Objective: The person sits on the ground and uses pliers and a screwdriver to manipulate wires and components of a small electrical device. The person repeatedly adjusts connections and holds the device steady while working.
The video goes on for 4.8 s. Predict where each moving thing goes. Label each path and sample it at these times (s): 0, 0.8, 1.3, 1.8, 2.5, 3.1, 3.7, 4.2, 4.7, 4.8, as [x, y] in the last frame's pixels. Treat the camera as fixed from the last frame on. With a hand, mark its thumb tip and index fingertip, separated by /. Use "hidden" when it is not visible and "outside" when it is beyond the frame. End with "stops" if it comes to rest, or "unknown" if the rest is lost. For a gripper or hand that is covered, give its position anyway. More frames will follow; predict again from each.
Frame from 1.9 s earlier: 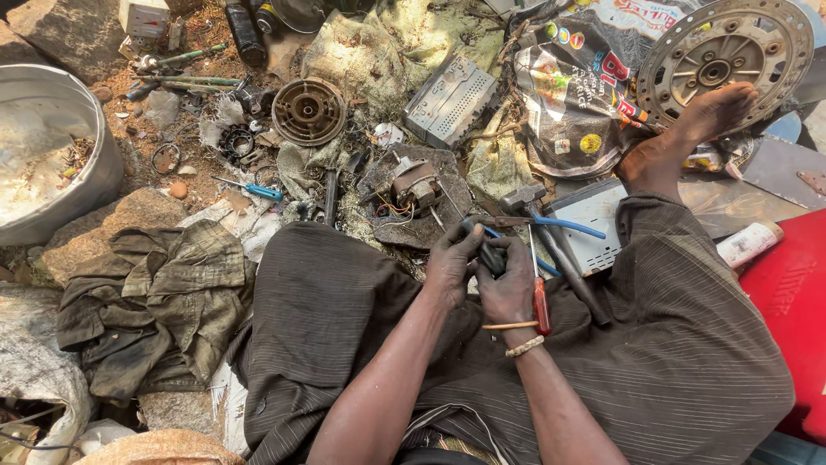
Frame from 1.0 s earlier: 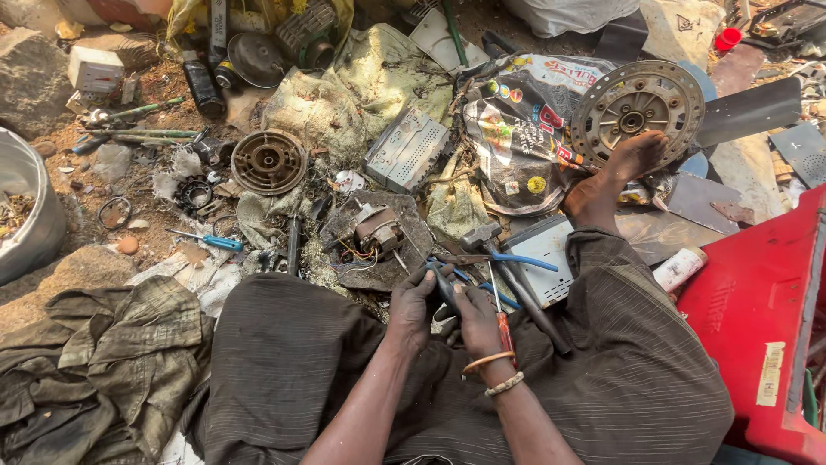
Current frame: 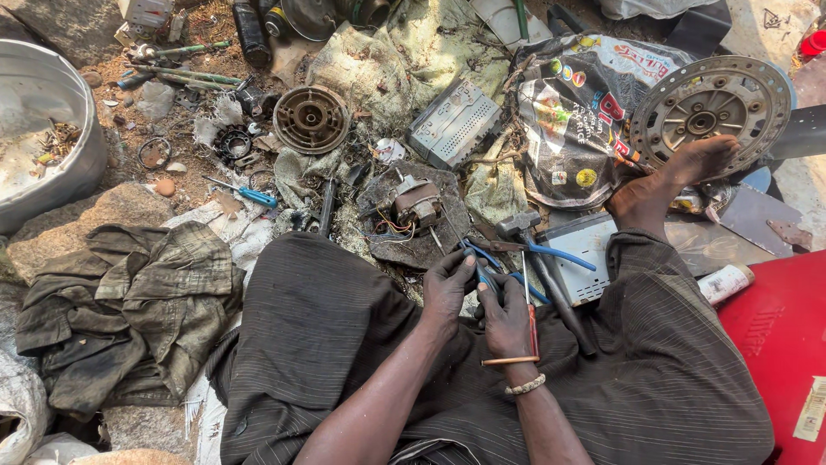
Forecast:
blue and black handled screwdriver: [471, 258] [331, 191] [334, 183] [336, 184] [336, 181] [348, 182] [396, 182] [387, 180] [421, 189] [437, 191]
small electric motor with wires: [417, 201] [417, 205] [416, 198] [418, 199] [415, 196] [421, 206] [424, 202] [419, 194] [449, 217] [435, 222]
left hand: [472, 258]/[475, 252] [341, 179]/[354, 193] [337, 174]/[353, 187] [342, 175]/[356, 190] [343, 173]/[360, 188] [355, 172]/[366, 184] [408, 189]/[397, 198] [397, 176]/[386, 180] [425, 188]/[440, 198] [438, 201]/[462, 205]
right hand: [485, 285]/[485, 281] [449, 206]/[457, 212] [440, 199]/[448, 197] [452, 196]/[455, 197] [461, 187]/[457, 202] [442, 216]/[450, 212] [456, 212]/[461, 211] [445, 194]/[447, 192] [415, 232]/[435, 203] [442, 235]/[464, 211]

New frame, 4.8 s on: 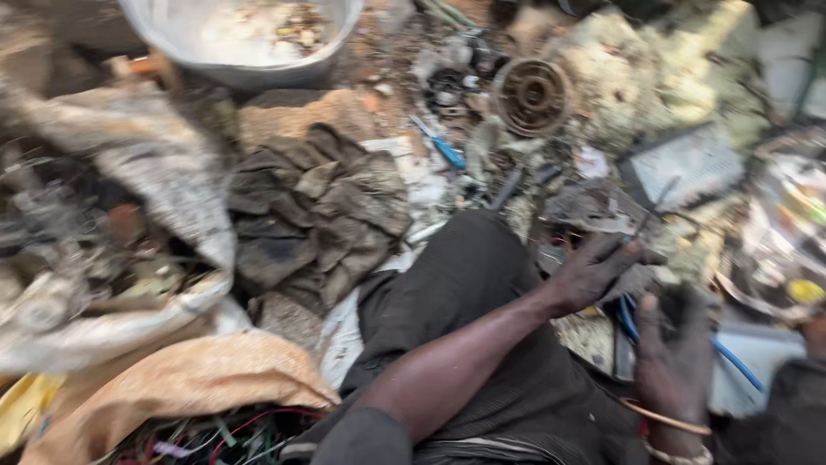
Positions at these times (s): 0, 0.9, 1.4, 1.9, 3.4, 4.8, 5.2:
blue and black handled screwdriver: [635, 239] [662, 331] [652, 330] [640, 321] [649, 317] [640, 291] [657, 302]
small electric motor with wires: [607, 265] [593, 239] [592, 236] [597, 244] [601, 242] [573, 236] [580, 238]
left hand: [636, 252]/[652, 265] [548, 221]/[549, 215] [622, 244]/[595, 197] [610, 280]/[620, 232] [624, 275]/[614, 186] [594, 265]/[576, 181] [596, 265]/[572, 188]
right hand: [641, 295]/[671, 280] [670, 353]/[658, 339] [650, 343]/[649, 333] [644, 333]/[649, 325] [647, 330]/[658, 325] [631, 311]/[649, 300] [684, 309]/[670, 318]

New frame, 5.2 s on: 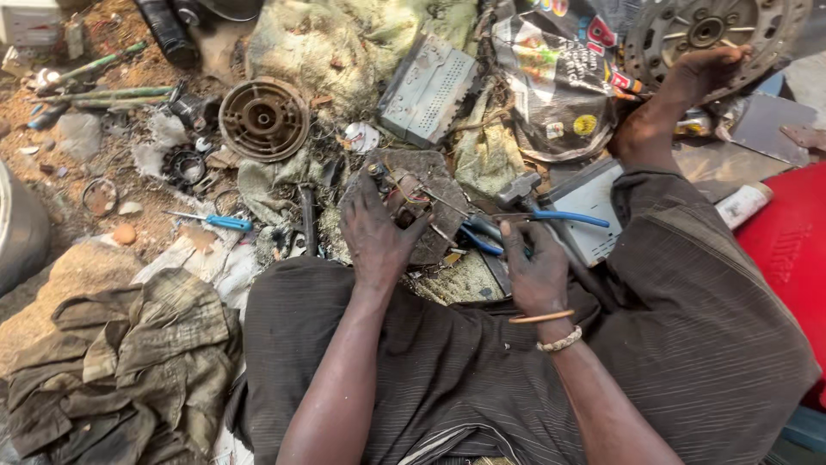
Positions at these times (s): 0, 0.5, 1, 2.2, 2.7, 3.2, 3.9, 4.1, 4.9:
blue and black handled screwdriver: [484, 227] [485, 221] [489, 225] [476, 225] [480, 225] [477, 226] [480, 226] [482, 224] [318, 156]
small electric motor with wires: [408, 200] [416, 192] [425, 205] [407, 199] stops
left hand: [429, 222]/[358, 174] [438, 215]/[366, 165] [442, 218]/[406, 194] [484, 223]/[487, 214] [483, 227]/[486, 212] [484, 228]/[486, 216] [485, 229]/[491, 223] [489, 232]/[487, 219] [327, 160]/[324, 152]
right hand: [501, 224]/[505, 229] [509, 229]/[509, 228] [499, 241]/[514, 228] [490, 254]/[502, 234] [500, 250]/[508, 235] [496, 258]/[507, 236] [501, 253]/[510, 241] [513, 227]/[512, 226] [439, 166]/[438, 177]

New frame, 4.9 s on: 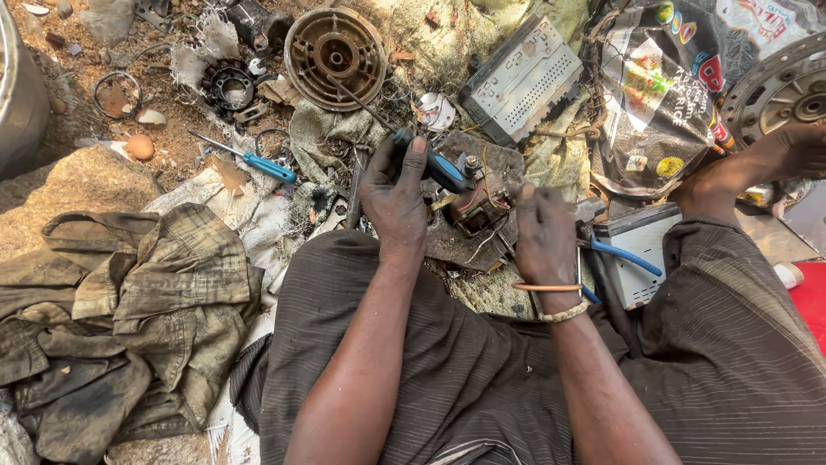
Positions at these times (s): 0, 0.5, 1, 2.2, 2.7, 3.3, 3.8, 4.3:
blue and black handled screwdriver: [404, 138] [402, 142] [401, 146] [403, 142] [405, 141] [401, 145] [393, 174] [399, 180]
left hand: [416, 147]/[409, 135] [417, 149]/[411, 138] [417, 149]/[409, 136] [418, 149]/[413, 140] [419, 150]/[416, 142] [416, 148]/[412, 141] [407, 174]/[398, 161] [418, 184]/[408, 172]
right hand: [535, 189]/[515, 195] [551, 188]/[520, 198] [556, 191]/[536, 173] [513, 205]/[517, 194] [545, 194]/[533, 185] [507, 212]/[505, 201] [526, 198]/[530, 190] [520, 210]/[521, 196]

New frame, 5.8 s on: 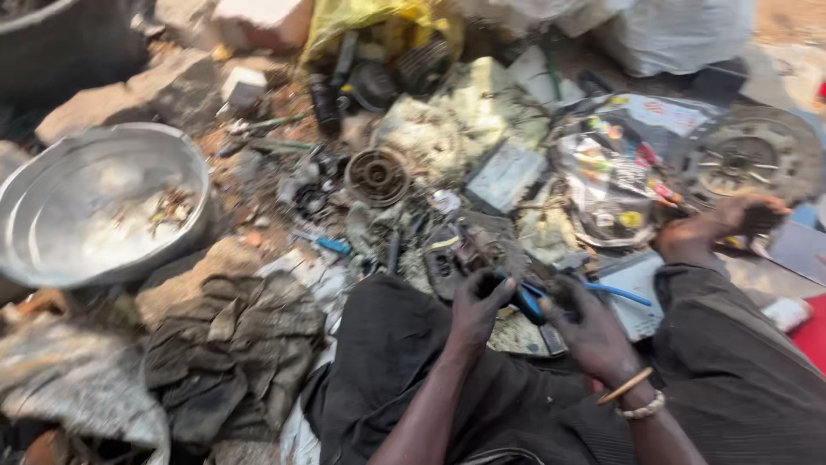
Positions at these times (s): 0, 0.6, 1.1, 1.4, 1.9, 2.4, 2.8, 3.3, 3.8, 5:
blue and black handled screwdriver: [507, 280] [619, 329] [545, 347] [541, 363] [545, 369] [565, 326] [530, 235] [532, 228] [534, 232] [479, 256]
small electric motor with wires: [475, 251] [475, 251] [475, 251] [489, 248] [494, 246] [494, 242] [490, 244] [490, 246] [490, 248] [496, 240]
left hand: [510, 287]/[502, 275] [490, 273]/[450, 221] [446, 239]/[445, 225] [480, 230]/[470, 211] [487, 227]/[483, 208] [491, 228]/[481, 209] stops
right hand: [545, 312]/[556, 287] [601, 339]/[614, 331] [547, 354]/[559, 347] [538, 365]/[555, 362] [548, 373]/[563, 368] [568, 336]/[571, 330] [531, 247]/[533, 229] [536, 241]/[534, 219] [539, 244]/[535, 228] [471, 275]/[481, 246]

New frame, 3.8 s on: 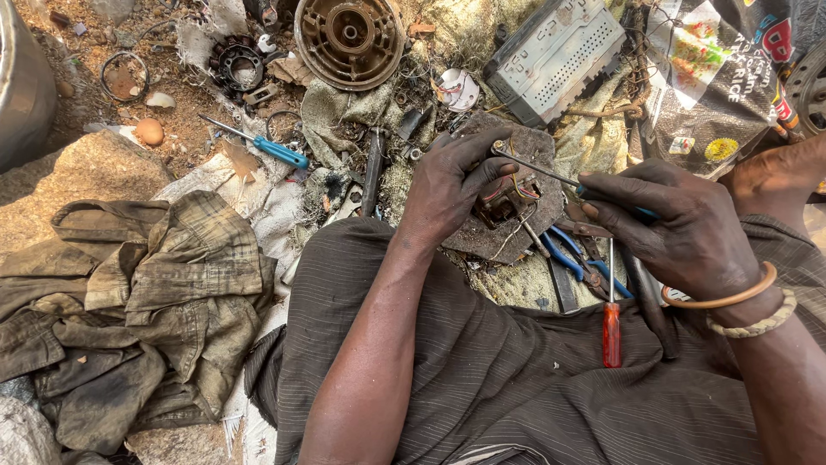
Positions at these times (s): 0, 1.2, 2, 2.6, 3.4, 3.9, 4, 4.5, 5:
blue and black handled screwdriver: [585, 191] [493, 222] [569, 330] [583, 306] [552, 309] [517, 312] [522, 312] [523, 306] [525, 298]
small electric motor with wires: [505, 196] [514, 180] [508, 206] [516, 191] [517, 193] [512, 196] [516, 194] [517, 185] [515, 179]
left hand: [509, 162]/[509, 129] [513, 156]/[501, 127] [523, 181]/[522, 156] [551, 208]/[535, 175] [555, 214]/[546, 178] [559, 221]/[536, 189] [552, 223]/[542, 190] [555, 219]/[547, 194] [554, 213]/[545, 193]
right hand: [591, 214]/[587, 183] [479, 251]/[499, 208] [556, 342]/[575, 307] [572, 326]/[588, 287] [547, 281]/[539, 266] [536, 272]/[509, 273] [540, 276]/[511, 277] [538, 270]/[512, 270] [542, 257]/[517, 262]

